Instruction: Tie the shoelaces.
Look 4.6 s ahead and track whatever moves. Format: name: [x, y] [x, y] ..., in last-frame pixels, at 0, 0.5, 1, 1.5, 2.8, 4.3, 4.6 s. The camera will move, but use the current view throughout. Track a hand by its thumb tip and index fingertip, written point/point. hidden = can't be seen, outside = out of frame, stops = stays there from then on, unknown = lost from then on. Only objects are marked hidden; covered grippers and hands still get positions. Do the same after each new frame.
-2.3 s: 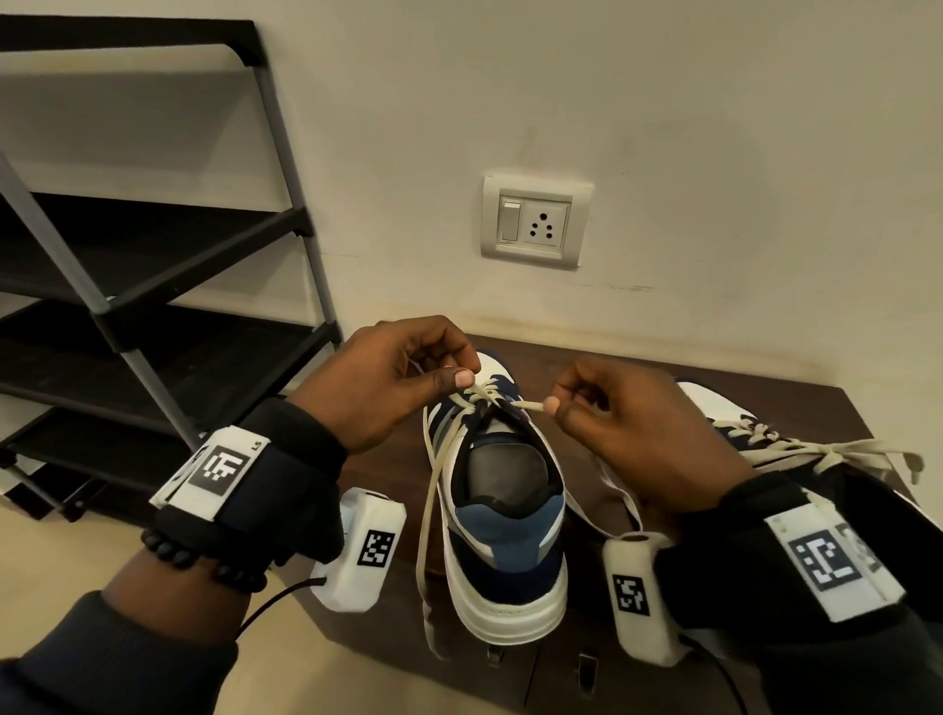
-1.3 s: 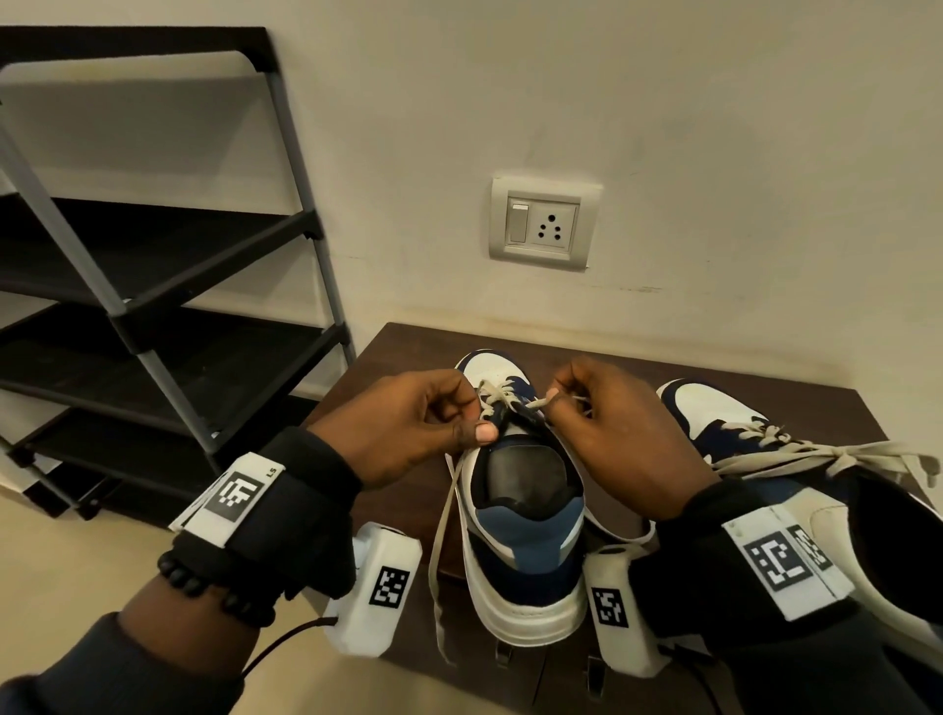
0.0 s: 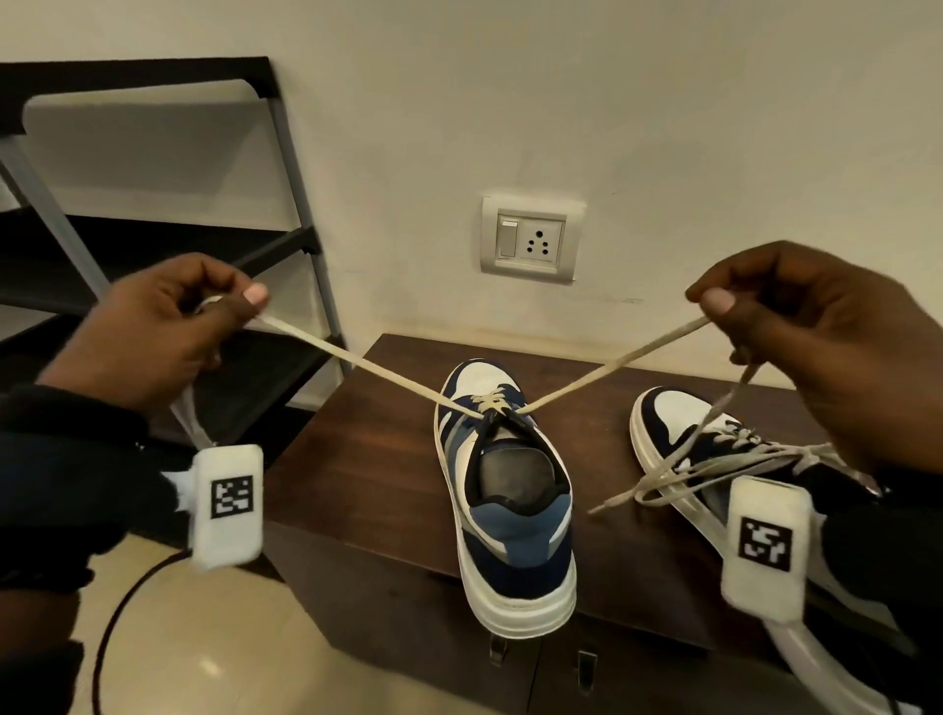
cream shoelace: [498, 410] [490, 409] [496, 408] [491, 399] [481, 290] [484, 308] [483, 275]
left hand: [260, 300]/[258, 308] [239, 393]/[232, 389] [458, 433]/[456, 435] [413, 278]/[407, 204] [520, 186]/[516, 163] [447, 140]/[401, 223] [477, 190]/[373, 214]
right hand: [709, 291]/[691, 286] [839, 234]/[842, 232] [566, 435]/[560, 443] [604, 253]/[594, 245] [489, 108]/[478, 152] [466, 240]/[460, 259] [513, 205]/[499, 212]

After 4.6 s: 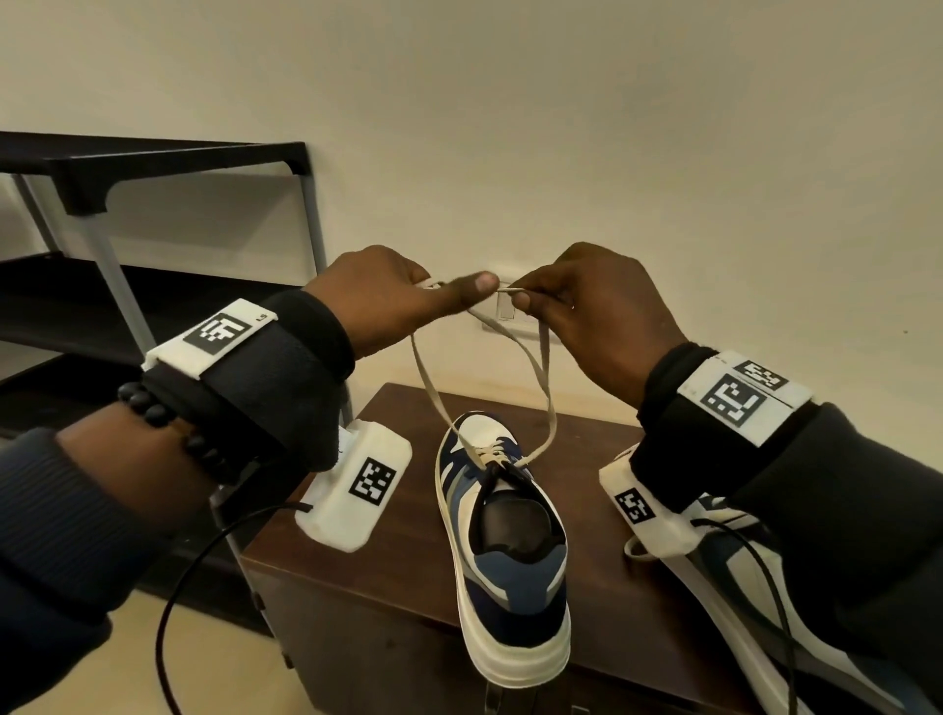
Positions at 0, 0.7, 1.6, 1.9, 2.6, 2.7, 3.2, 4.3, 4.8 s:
cream shoelace: [494, 346] [464, 390] [475, 378] [502, 320] [497, 456] [497, 456] [503, 437] [502, 458] [501, 461]
left hand: [492, 279]/[405, 295] [480, 256]/[448, 309] [493, 249]/[438, 319] [449, 271]/[439, 311] [403, 450]/[404, 431] [448, 455]/[458, 436] [478, 437]/[483, 434] [478, 451]/[477, 456] [461, 459]/[458, 474]
right hand: [519, 289]/[507, 291] [504, 320]/[492, 340] [502, 294]/[490, 320] [617, 200]/[599, 227] [641, 383]/[644, 380] [586, 390]/[577, 375] [536, 431]/[534, 435] [529, 467]/[534, 471] [538, 470]/[549, 474]

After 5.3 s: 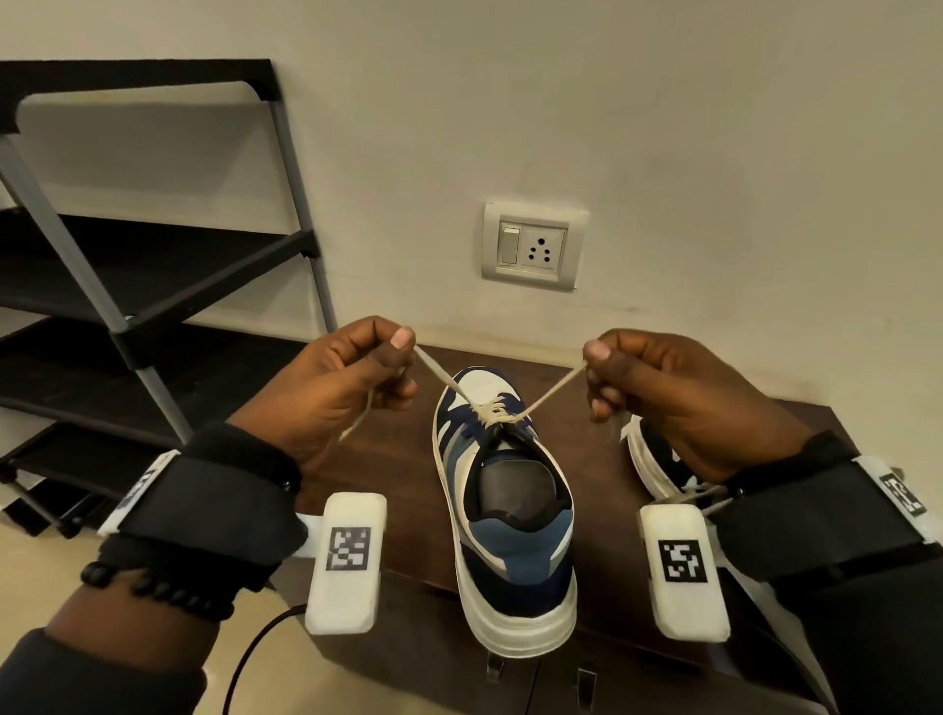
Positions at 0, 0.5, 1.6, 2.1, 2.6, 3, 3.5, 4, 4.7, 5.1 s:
cream shoelace: [497, 413] [498, 411] [500, 413] [500, 410] [500, 404] [520, 362] [524, 363] [522, 368] [503, 380] [504, 377]
left hand: [413, 339]/[418, 356] [429, 314]/[460, 292] [463, 452]/[476, 427] [365, 318]/[381, 332] [474, 297]/[511, 283] [521, 313]/[525, 315] [525, 322]/[518, 334] [516, 332]/[503, 333] [498, 321]/[479, 330] [497, 320]/[489, 333]
right hand: [592, 346]/[589, 389] [610, 326]/[584, 333] [569, 332]/[566, 324] [582, 322]/[579, 315] [563, 320]/[556, 308] [534, 331]/[531, 312] [546, 318]/[537, 319] [537, 321]/[513, 321] [505, 359]/[508, 348] [506, 356]/[500, 332]

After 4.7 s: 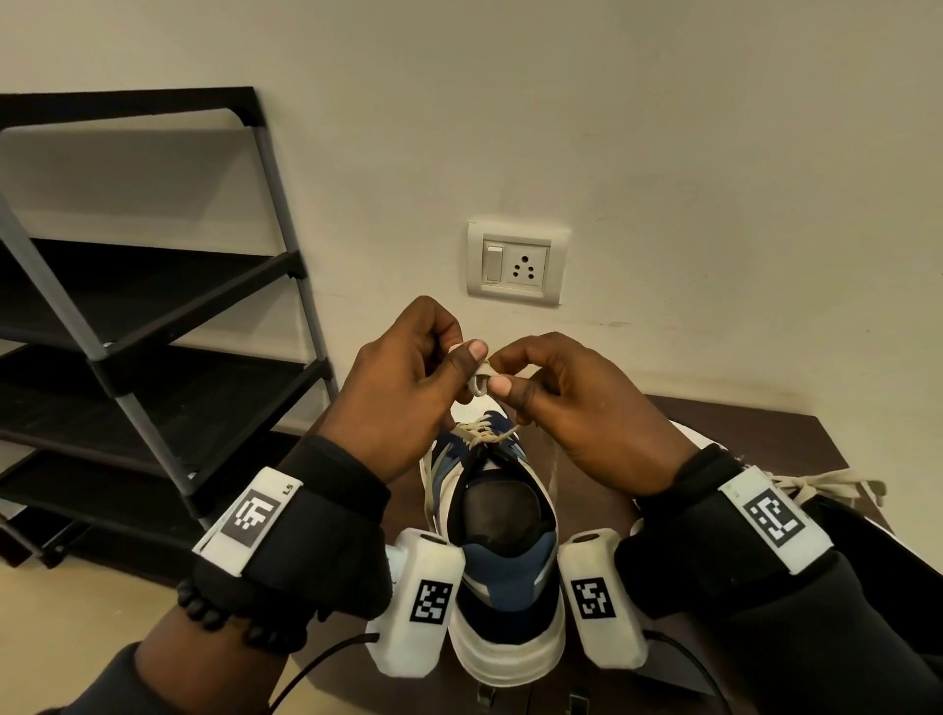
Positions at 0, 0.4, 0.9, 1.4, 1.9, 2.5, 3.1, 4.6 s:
cream shoelace: [483, 401] [484, 398] [490, 377] [487, 374] [480, 406] [484, 431] stops
left hand: [477, 342]/[459, 351] [476, 342]/[469, 354] [471, 329]/[462, 338] [464, 331]/[458, 350] [416, 381]/[414, 408] [409, 437]/[401, 446] [451, 454]/[457, 442] [450, 429]/[444, 453]
right hand: [485, 381]/[488, 370] [485, 378]/[479, 354] [514, 349]/[510, 347] [524, 348]/[525, 352] [575, 375]/[573, 381] [585, 430]/[591, 436] [527, 450]/[513, 434] [569, 389]/[553, 386]

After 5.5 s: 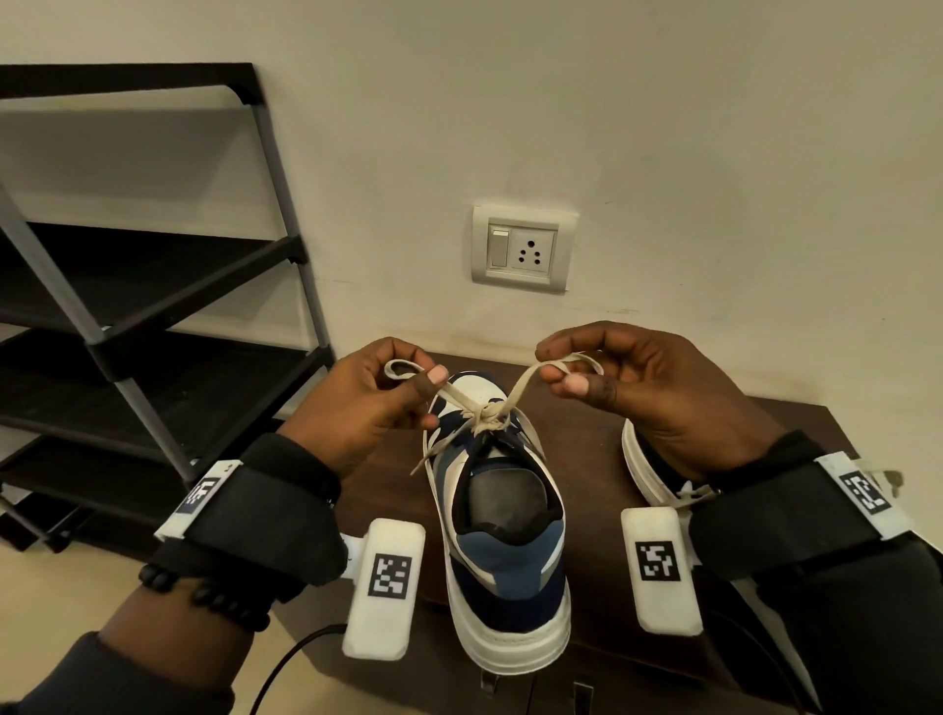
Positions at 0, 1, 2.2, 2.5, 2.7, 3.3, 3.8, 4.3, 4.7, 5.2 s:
left hand: [439, 374]/[437, 374] [436, 367]/[452, 376] [447, 399]/[440, 411] [455, 413]/[446, 433] [464, 419]/[453, 434] [459, 390]/[462, 399] [462, 392]/[451, 417] [470, 403]/[471, 411] [455, 375]/[458, 397] [460, 408]/[451, 414]
right hand: [571, 383]/[549, 358] [552, 370]/[524, 386] [560, 388]/[551, 407] [551, 400]/[539, 390] [535, 414]/[531, 389] [542, 401]/[533, 409] [488, 467]/[509, 433] [532, 403]/[528, 398] [534, 403]/[535, 394] [537, 419]/[549, 433]

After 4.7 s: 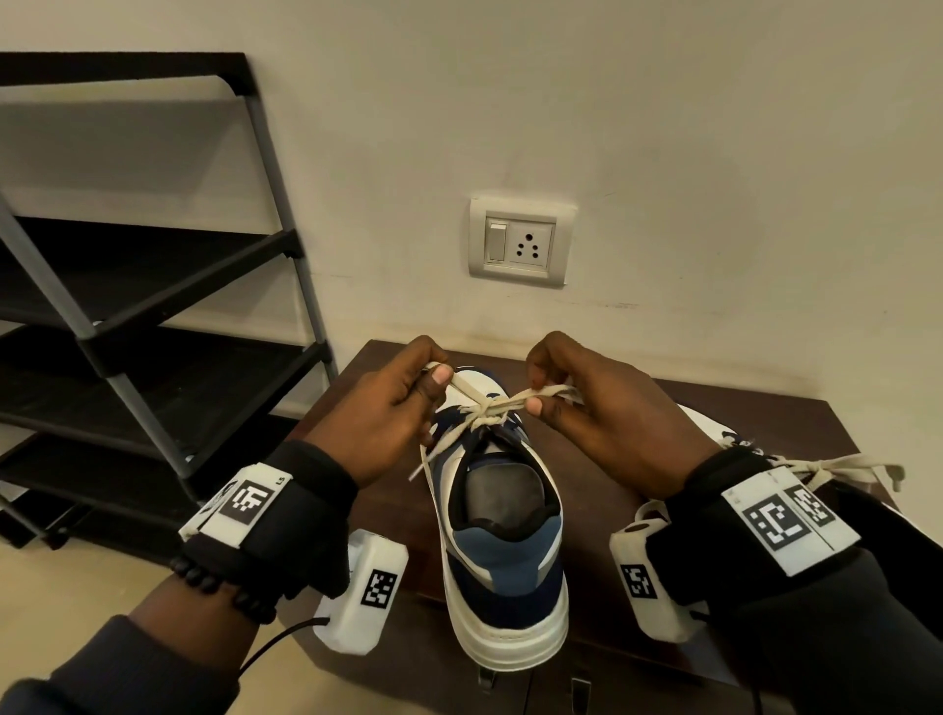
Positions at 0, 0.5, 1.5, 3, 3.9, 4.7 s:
left hand: [452, 370]/[454, 392] [456, 403]/[447, 410] [436, 389]/[419, 431] [425, 400]/[422, 418] [420, 428]/[407, 461] [400, 432]/[394, 453]
right hand: [531, 398]/[532, 389] [535, 414]/[547, 428] [551, 400]/[571, 436] [561, 394]/[574, 430] [549, 395]/[557, 424] [568, 389]/[563, 389]

